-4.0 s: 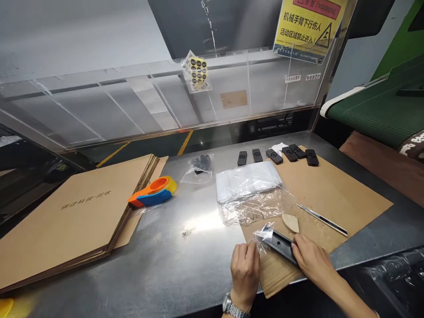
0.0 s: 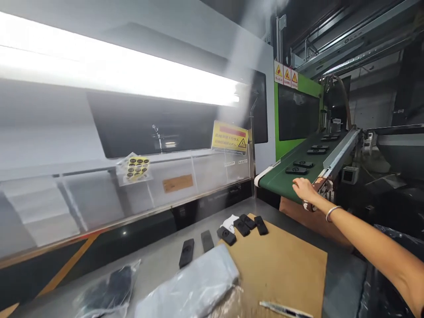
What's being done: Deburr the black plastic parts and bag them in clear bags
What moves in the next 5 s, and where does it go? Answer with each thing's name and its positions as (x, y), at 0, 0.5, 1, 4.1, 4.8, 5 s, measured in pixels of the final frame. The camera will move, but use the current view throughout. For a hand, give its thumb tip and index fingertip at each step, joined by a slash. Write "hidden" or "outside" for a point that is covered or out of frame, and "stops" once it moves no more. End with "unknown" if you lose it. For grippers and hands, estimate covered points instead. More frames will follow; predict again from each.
black plastic shell: (297, 170) (293, 171) outside hidden hidden hidden
right hand: (290, 187)/(290, 183) (294, 173)/(296, 170) outside/(260, 309) outside outside outside

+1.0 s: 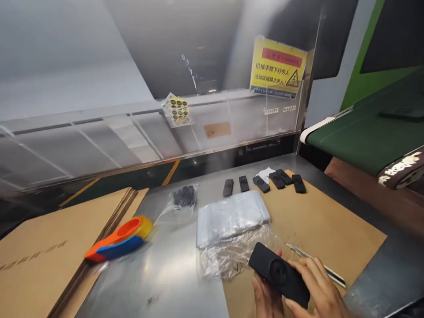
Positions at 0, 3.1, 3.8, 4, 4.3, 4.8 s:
black plastic shell: (279, 274) hidden outside outside outside outside
right hand: (291, 299)/(287, 264) outside outside outside outside outside

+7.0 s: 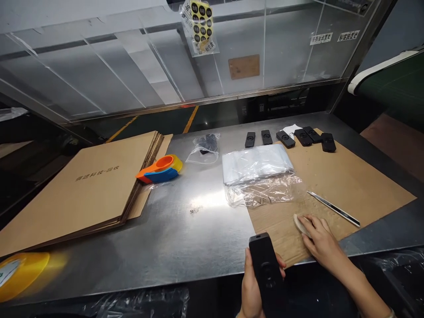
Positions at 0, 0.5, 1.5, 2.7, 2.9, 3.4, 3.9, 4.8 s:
black plastic shell: (267, 273) (274, 269) (268, 271) (285, 284) (273, 271) (256, 257) (248, 258) (245, 258)
slim utility knife: (334, 208) (327, 203) (317, 240) (308, 245) (311, 245) (286, 278) (277, 296) (275, 295)
left hand: (249, 246)/(282, 265) (264, 268)/(271, 254) (251, 246)/(276, 253) (270, 250)/(305, 279) (259, 245)/(282, 244) (240, 242)/(265, 246) (231, 248)/(259, 251) (226, 254)/(256, 253)
right hand: (304, 232)/(297, 217) (327, 205)/(326, 201) (308, 244)/(302, 234) (293, 245)/(287, 237) (308, 243)/(297, 240) (296, 299)/(279, 275) (285, 305)/outside (281, 304)/outside

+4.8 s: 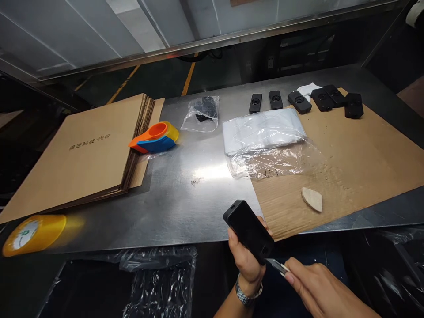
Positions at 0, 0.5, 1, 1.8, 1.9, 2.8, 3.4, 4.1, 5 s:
black plastic shell: (249, 231) (245, 234) (235, 240) (233, 246) (233, 246) (246, 240) (245, 231) hidden (258, 238)
slim utility knife: (282, 269) (280, 271) (277, 267) (274, 270) (274, 270) (284, 267) (295, 256) (291, 251) (299, 268)
left hand: (229, 226)/(262, 227) (225, 236)/(237, 207) (214, 246)/(223, 216) (216, 254)/(219, 220) (213, 260)/(219, 221) (224, 240)/(237, 213) (227, 228)/(239, 208) unknown
right hand: (287, 275)/(289, 288) (287, 277)/(288, 294) (297, 283)/(278, 257) unknown

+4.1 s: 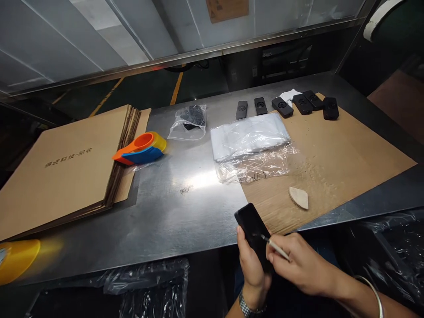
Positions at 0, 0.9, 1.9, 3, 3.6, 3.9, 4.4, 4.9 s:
black plastic shell: hidden (247, 240) (249, 239) (254, 237) (279, 244) (288, 253) (294, 274) (278, 255)
slim utility knife: (278, 249) (287, 265) (286, 263) (305, 284) (287, 266) (291, 258) (303, 231) (304, 261)
right hand: (274, 256)/(280, 264) (292, 273)/(290, 268) (297, 268)/(289, 258) (288, 266)/(295, 292) (281, 274)/(291, 277) (284, 260)/(294, 268) (290, 236)/(298, 245) (294, 272)/(293, 260)

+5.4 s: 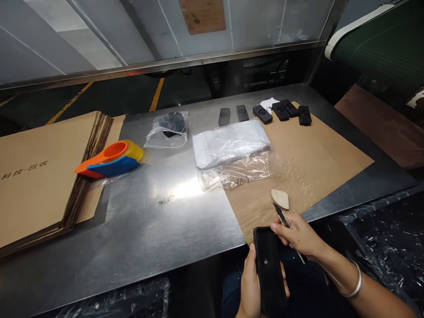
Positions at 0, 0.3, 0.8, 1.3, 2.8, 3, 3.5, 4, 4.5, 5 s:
black plastic shell: (270, 269) (269, 265) (268, 262) (267, 258) (251, 189) stops
slim utility knife: (288, 228) (294, 226) (285, 226) (300, 215) (306, 177) stops
clear plastic bag: hidden hidden hidden hidden (247, 158) (246, 160) (244, 163) (247, 167) (246, 171) (248, 173)
left hand: (255, 243)/(283, 267) (253, 239)/(281, 261) (255, 237)/(287, 257) (253, 230)/(282, 236) unknown
right hand: (269, 223)/(273, 233) (274, 217)/(277, 229) (268, 224)/(274, 238) (285, 198)/(280, 203) (242, 150)/(244, 151) (245, 156)/(247, 162) (248, 158)/(248, 162) (254, 160)/(256, 165) (257, 172)/(260, 178) (259, 192)/(261, 190)

